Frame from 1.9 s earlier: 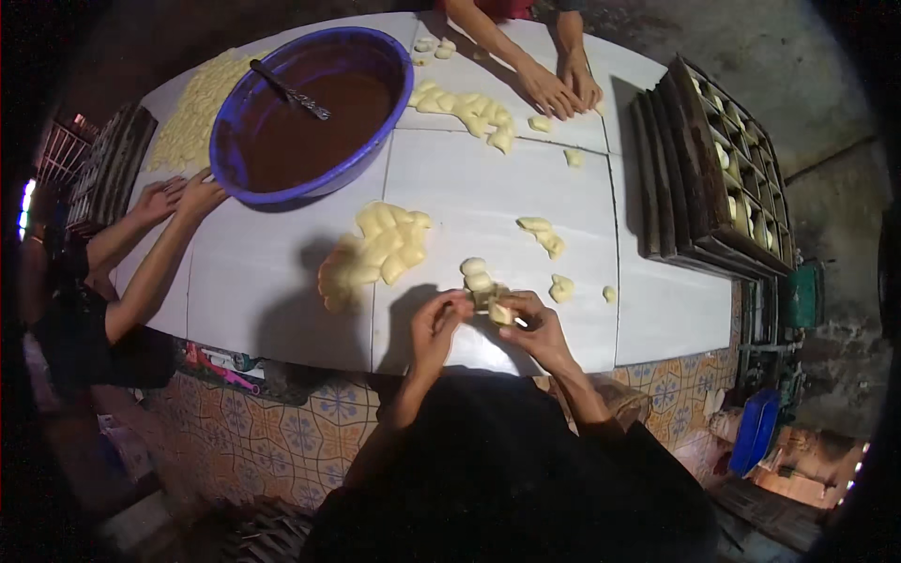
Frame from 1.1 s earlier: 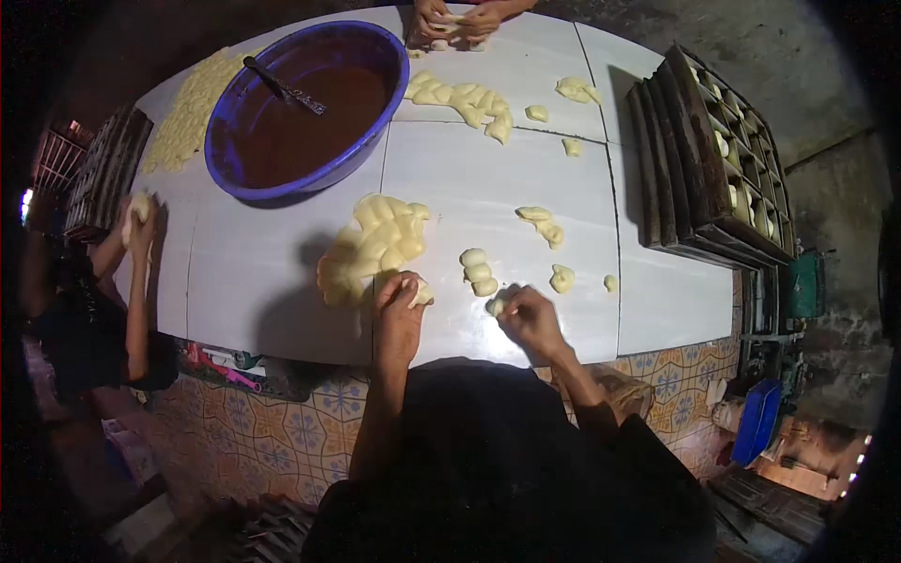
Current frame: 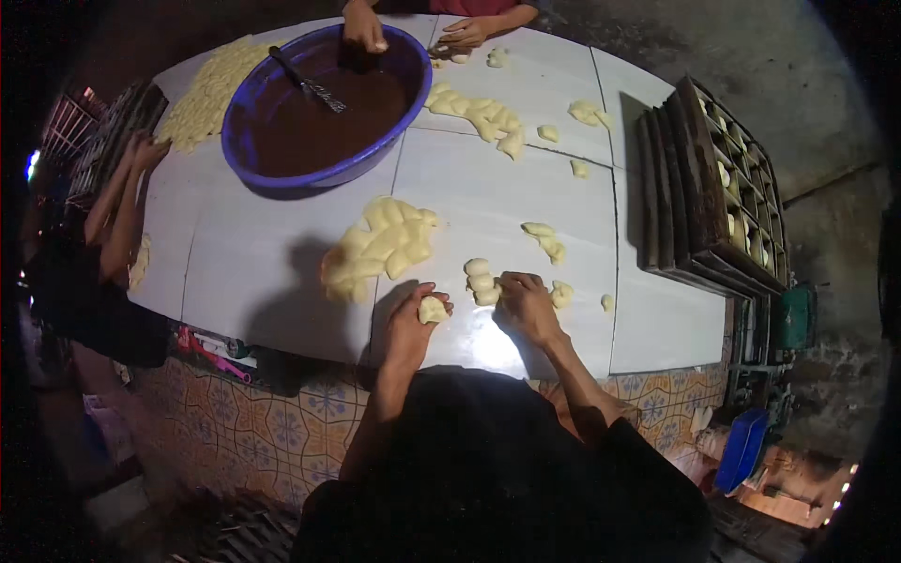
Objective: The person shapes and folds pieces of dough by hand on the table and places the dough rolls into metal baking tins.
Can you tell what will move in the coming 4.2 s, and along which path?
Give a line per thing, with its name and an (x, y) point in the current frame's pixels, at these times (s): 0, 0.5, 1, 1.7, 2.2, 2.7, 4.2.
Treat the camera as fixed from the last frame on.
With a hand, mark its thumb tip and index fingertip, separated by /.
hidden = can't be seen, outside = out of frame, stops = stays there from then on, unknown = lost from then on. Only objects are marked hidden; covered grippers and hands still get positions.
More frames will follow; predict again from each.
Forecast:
pale yellow dough piece: (432, 310) (452, 288) (485, 216) (463, 197) (478, 268) (500, 321) hidden
pale yellow dough piece: (562, 294) (562, 294) (562, 294) (562, 294) (562, 294) (562, 294) (482, 240)
left hand: (426, 292)/(433, 283) (445, 286)/(443, 271) (382, 213)/(461, 194) (409, 131)/(452, 165) (473, 269)/(472, 259) (498, 302)/(492, 273) (382, 233)/(454, 218)
right hand: (507, 302)/(498, 278) (454, 285)/(450, 263) (467, 246)/(451, 204) (482, 209)/(465, 203) (488, 265)/(481, 248) (502, 306)/(487, 280) (465, 260)/(451, 213)

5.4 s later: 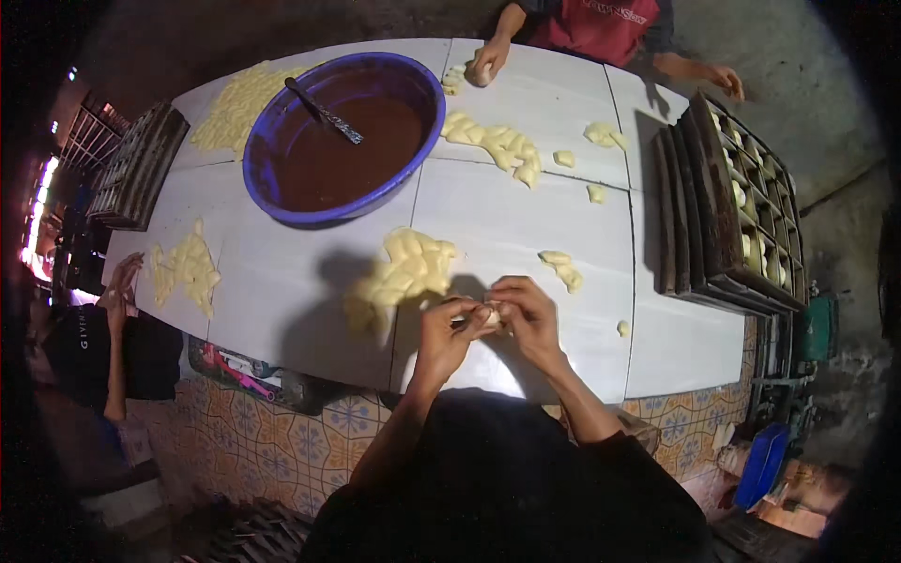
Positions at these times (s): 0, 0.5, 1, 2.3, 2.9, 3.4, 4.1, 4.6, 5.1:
pale yellow dough piece: (489, 315) (501, 339) hidden hidden hidden hidden hidden hidden hidden
pale yellow dough piece: (555, 259) (555, 259) (555, 259) hidden (472, 311) (505, 282) (433, 216) (489, 293) (519, 340)
left hand: (489, 308)/(487, 303) (497, 330)/(489, 298) (472, 284)/(472, 273) (444, 336)/(447, 312) (462, 321)/(452, 298) (397, 277)/(483, 254) (392, 172)/(433, 194) (482, 299)/(478, 279) (524, 344)/(517, 307)
right hand: (500, 301)/(497, 290) (509, 329)/(489, 304) (526, 274)/(517, 257) (563, 312)/(561, 298) (474, 313)/(466, 294) (494, 302)/(480, 244) (495, 244)/(486, 229) (499, 299)/(492, 274) (522, 339)/(513, 311)

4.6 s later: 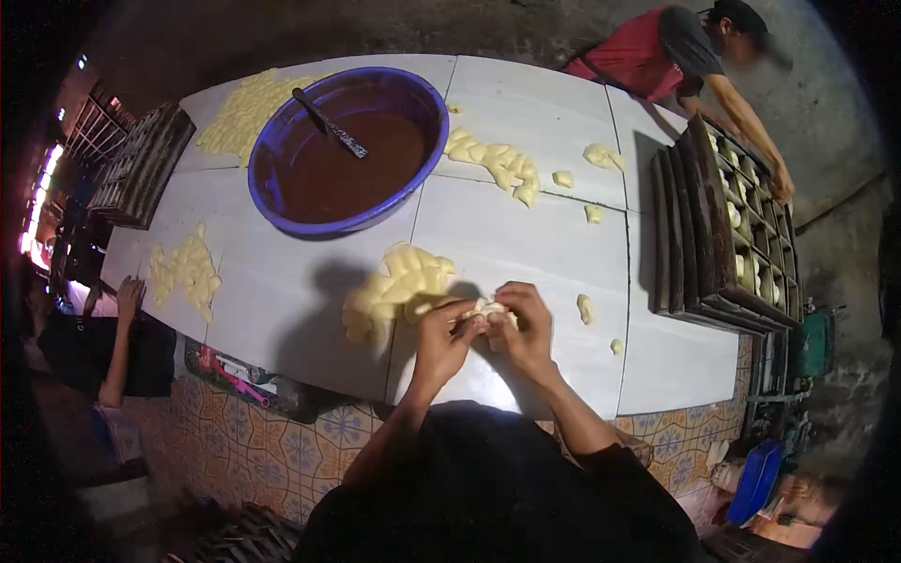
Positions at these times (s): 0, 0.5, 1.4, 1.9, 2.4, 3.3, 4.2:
pale yellow dough piece: (489, 310) (517, 355) hidden hidden hidden hidden hidden
pale yellow dough piece: (586, 308) (586, 308) (507, 322) (472, 326) (375, 200) (487, 321) hidden
left hand: (482, 316)/(478, 296) (521, 359)/(515, 324) (492, 336)/(485, 310) (443, 322)/(464, 316) (393, 140)/(390, 181) (486, 323)/(480, 313) (418, 302)/(419, 296)
right hand: (498, 316)/(492, 291) (519, 354)/(511, 327) (510, 320)/(508, 301) (457, 332)/(450, 293) (504, 282)/(500, 247) (494, 324)/(488, 306) (545, 285)/(539, 270)

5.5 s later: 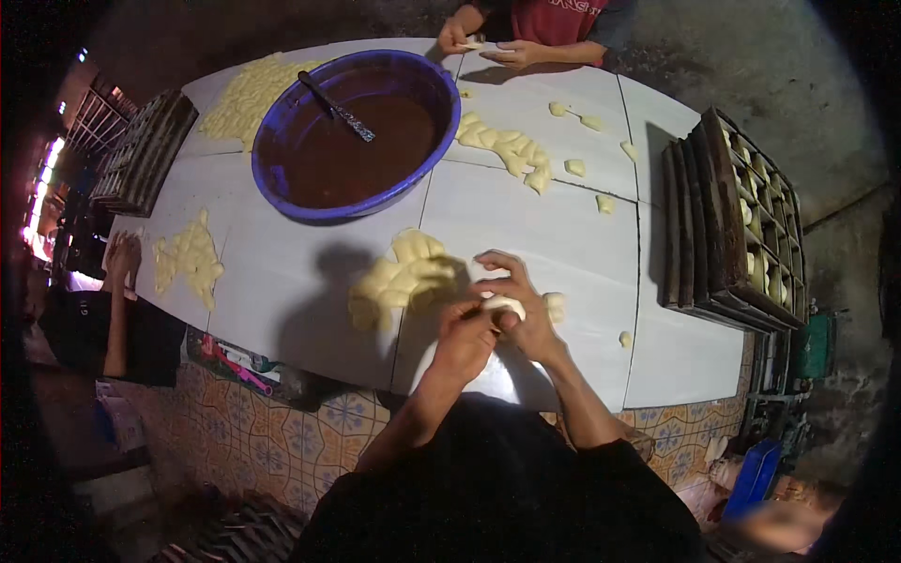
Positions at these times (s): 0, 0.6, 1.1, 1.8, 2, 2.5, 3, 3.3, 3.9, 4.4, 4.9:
pale yellow dough piece: (503, 308) (400, 184) (489, 252) (538, 319) (546, 339) hidden hidden hidden hidden hidden hidden
row of dough rolls: (553, 307) (553, 307) (553, 307) (553, 307) (553, 307) (540, 284) (594, 286) (735, 294) (799, 206) hidden hidden
cluster of dough rolls: (525, 302) (525, 302) (525, 302) (525, 302) (525, 302) (525, 302) (525, 302) (525, 302) (525, 302) (561, 308) (644, 285)
left hand: (484, 297)/(491, 287) (412, 132)/(401, 158) (466, 231)/(477, 235) (540, 326)/(535, 306) (538, 329)/(539, 304) (472, 287)/(474, 280) (498, 300)/(501, 298) (542, 304)/(541, 298) (574, 334)/(571, 329) (483, 354)/(479, 349) (480, 345)/(474, 341)
right hand: (502, 303)/(478, 283) (534, 254)/(520, 226) (504, 263)/(500, 251) (547, 322)/(557, 289) (544, 337)/(528, 311) (554, 279)/(547, 262) (612, 273)/(601, 264) (754, 290)/(745, 269) (801, 206)/(803, 198) (572, 305)/(572, 277) (646, 269)/(630, 257)

